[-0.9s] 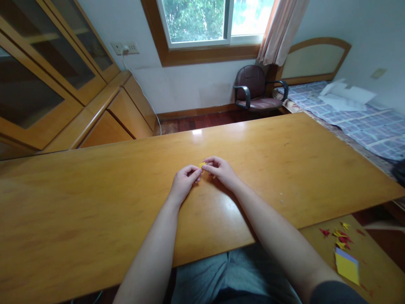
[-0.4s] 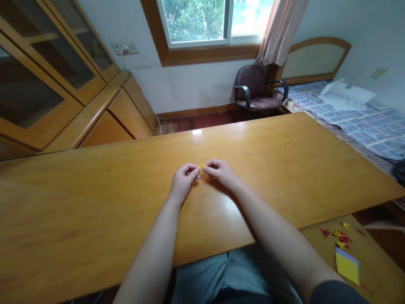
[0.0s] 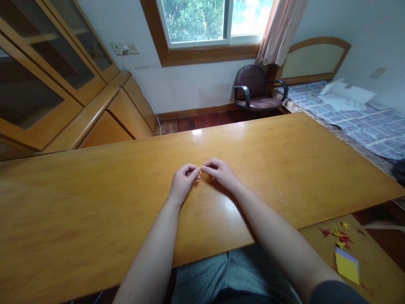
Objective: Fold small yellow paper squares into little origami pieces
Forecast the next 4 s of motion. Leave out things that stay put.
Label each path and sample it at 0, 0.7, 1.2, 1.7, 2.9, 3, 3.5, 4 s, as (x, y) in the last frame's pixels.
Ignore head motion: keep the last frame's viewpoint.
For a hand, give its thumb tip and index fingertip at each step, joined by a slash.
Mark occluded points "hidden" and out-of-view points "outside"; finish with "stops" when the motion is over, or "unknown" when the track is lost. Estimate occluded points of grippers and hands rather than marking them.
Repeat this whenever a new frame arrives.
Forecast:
right hand: (202, 169)/(204, 170) (203, 165)/(205, 168) (207, 161)/(208, 165) (204, 167)/(206, 168) stops

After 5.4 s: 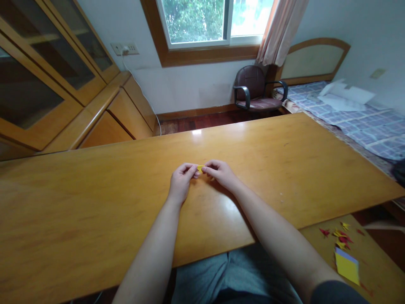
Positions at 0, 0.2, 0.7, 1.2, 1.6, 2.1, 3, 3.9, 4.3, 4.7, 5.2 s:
left hand: (197, 167)/(197, 168) (198, 168)/(198, 171) (198, 168)/(198, 171) (200, 168)/(200, 173) (203, 170)/(202, 175) (204, 172)/(203, 176) (200, 169)/(199, 173) stops

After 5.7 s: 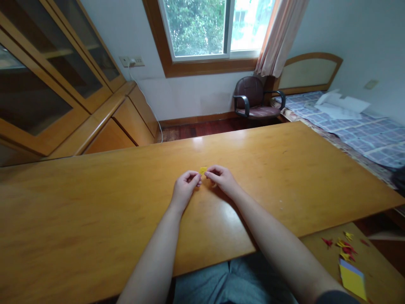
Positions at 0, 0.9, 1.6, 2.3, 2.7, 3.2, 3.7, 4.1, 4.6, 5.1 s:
small folded yellow paper: (203, 171) (211, 165) (202, 175) (203, 179) (205, 176) (205, 173) (204, 179) (201, 176) (203, 174) (204, 174)
right hand: (205, 174)/(207, 175) (213, 167)/(215, 169) (204, 176)/(205, 178) (204, 175)/(206, 178) (207, 172)/(209, 174) (209, 169)/(210, 171) (204, 176)/(205, 178) (209, 171)/(210, 173) (206, 174)/(206, 177) (207, 173)/(207, 176)

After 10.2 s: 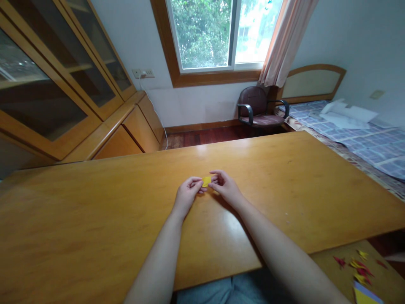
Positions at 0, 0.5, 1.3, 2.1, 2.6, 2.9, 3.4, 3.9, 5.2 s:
left hand: (205, 182)/(202, 181) (204, 181)/(202, 184) (204, 181)/(203, 181) (206, 184)/(205, 182) (205, 184)/(204, 180) (205, 184)/(205, 180) (205, 184)/(206, 180) (206, 184)/(208, 183) (207, 186)/(210, 186)
right hand: (209, 185)/(210, 174) (209, 186)/(209, 174) (210, 183)/(208, 179) (209, 182)/(210, 179) (208, 183)/(209, 181) (207, 182)/(208, 182) (206, 183)/(208, 183) stops

